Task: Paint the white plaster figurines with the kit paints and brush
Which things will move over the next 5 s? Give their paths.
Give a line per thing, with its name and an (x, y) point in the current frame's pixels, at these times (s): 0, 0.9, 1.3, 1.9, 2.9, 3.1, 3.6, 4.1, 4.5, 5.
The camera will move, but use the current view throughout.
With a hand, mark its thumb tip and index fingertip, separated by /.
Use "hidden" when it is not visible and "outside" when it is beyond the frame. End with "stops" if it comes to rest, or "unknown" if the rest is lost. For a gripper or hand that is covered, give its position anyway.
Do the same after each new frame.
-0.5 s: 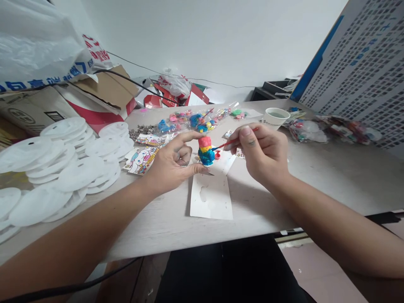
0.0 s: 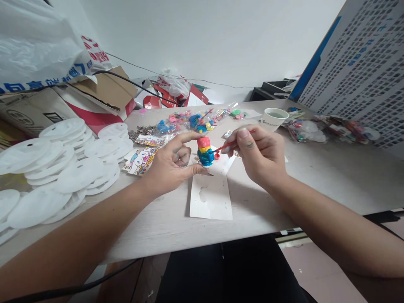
small painted plaster figurine: (205, 152) (203, 147) (202, 143) (202, 144) (202, 145) (204, 146) (202, 154) (198, 158) (199, 160) (198, 156)
thin red paintbrush: (226, 146) (223, 148) (224, 147) (224, 147) (223, 151) (223, 148) (222, 154) (215, 158) stops
left hand: (206, 169)/(203, 136) (207, 166)/(201, 134) (207, 160)/(200, 134) (206, 162)/(201, 134) (206, 161)/(202, 136) (208, 161)/(201, 135) (208, 164)/(197, 141) (201, 166)/(193, 153) (207, 166)/(189, 157) (211, 163)/(188, 157)
right hand: (243, 129)/(231, 140) (238, 136)/(227, 144) (241, 139)/(228, 145) (241, 143)/(227, 147) (243, 144)/(229, 149) (246, 141)/(231, 146) (240, 144)/(227, 152) (235, 149)/(220, 156) (238, 146)/(223, 153) (234, 165)/(216, 164)

